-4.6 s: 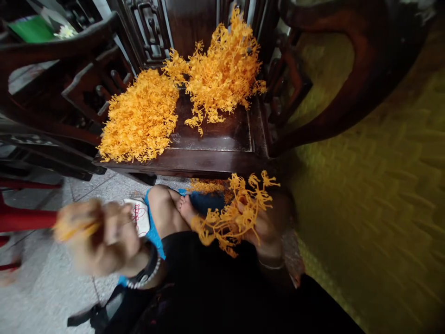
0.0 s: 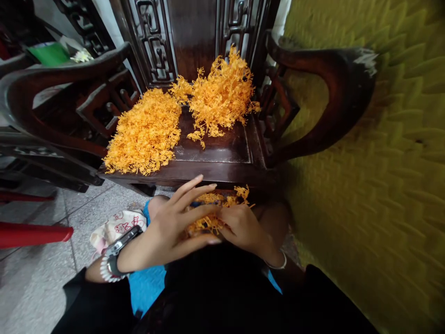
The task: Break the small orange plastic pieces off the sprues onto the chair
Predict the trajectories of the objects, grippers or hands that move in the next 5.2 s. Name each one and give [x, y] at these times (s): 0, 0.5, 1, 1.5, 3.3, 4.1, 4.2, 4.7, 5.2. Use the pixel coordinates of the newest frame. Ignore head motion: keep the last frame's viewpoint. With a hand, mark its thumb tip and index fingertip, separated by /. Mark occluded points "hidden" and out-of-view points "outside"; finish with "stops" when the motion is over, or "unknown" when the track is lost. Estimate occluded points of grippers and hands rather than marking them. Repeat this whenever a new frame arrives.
bunch of orange plastic sprues: [216, 213] [230, 253] [253, 267] [215, 232] [246, 217] [229, 205] [231, 204] [225, 202] [220, 212]
left hand: [211, 242]/[221, 206] [188, 256]/[191, 269] [156, 284]/[176, 289] [169, 231]/[178, 238] unknown
right hand: [216, 219]/[210, 220] [224, 260]/[233, 271] [267, 298]/[278, 299] [220, 235]/[211, 204] [240, 232]/[241, 245] [225, 208]/[227, 219] [226, 203]/[226, 213] [214, 214]/[213, 223] [214, 223]/[222, 235]

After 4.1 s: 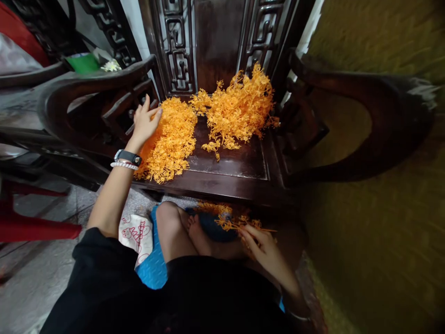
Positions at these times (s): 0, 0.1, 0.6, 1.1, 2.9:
bunch of orange plastic sprues: [243, 225] [247, 225] [242, 224] [235, 234] [250, 235]
left hand: [163, 110]/[160, 108] [168, 111]/[166, 107] [223, 241]/[224, 233] [215, 262]/[212, 249] unknown
right hand: [240, 229]/[240, 241] [241, 224]/[240, 234] [230, 237]/[227, 245] [228, 246]/[236, 259] [238, 233]/[240, 243]

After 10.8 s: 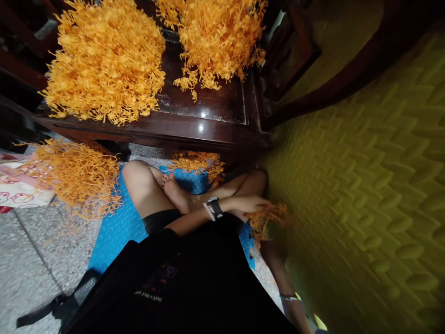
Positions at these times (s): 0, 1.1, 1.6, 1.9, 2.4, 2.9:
bunch of orange plastic sprues: [266, 221] [232, 199] [210, 199] [127, 237] [1, 294] hidden
single orange plastic sprue: hidden hidden hidden [191, 156] outside [74, 185]
left hand: [270, 209]/[275, 212] [237, 196]/[240, 195] unknown
right hand: [255, 229]/[257, 226] [244, 225]/[248, 240] [208, 189]/[208, 212] [268, 46]/[243, 115] outside [78, 192]/[78, 184]

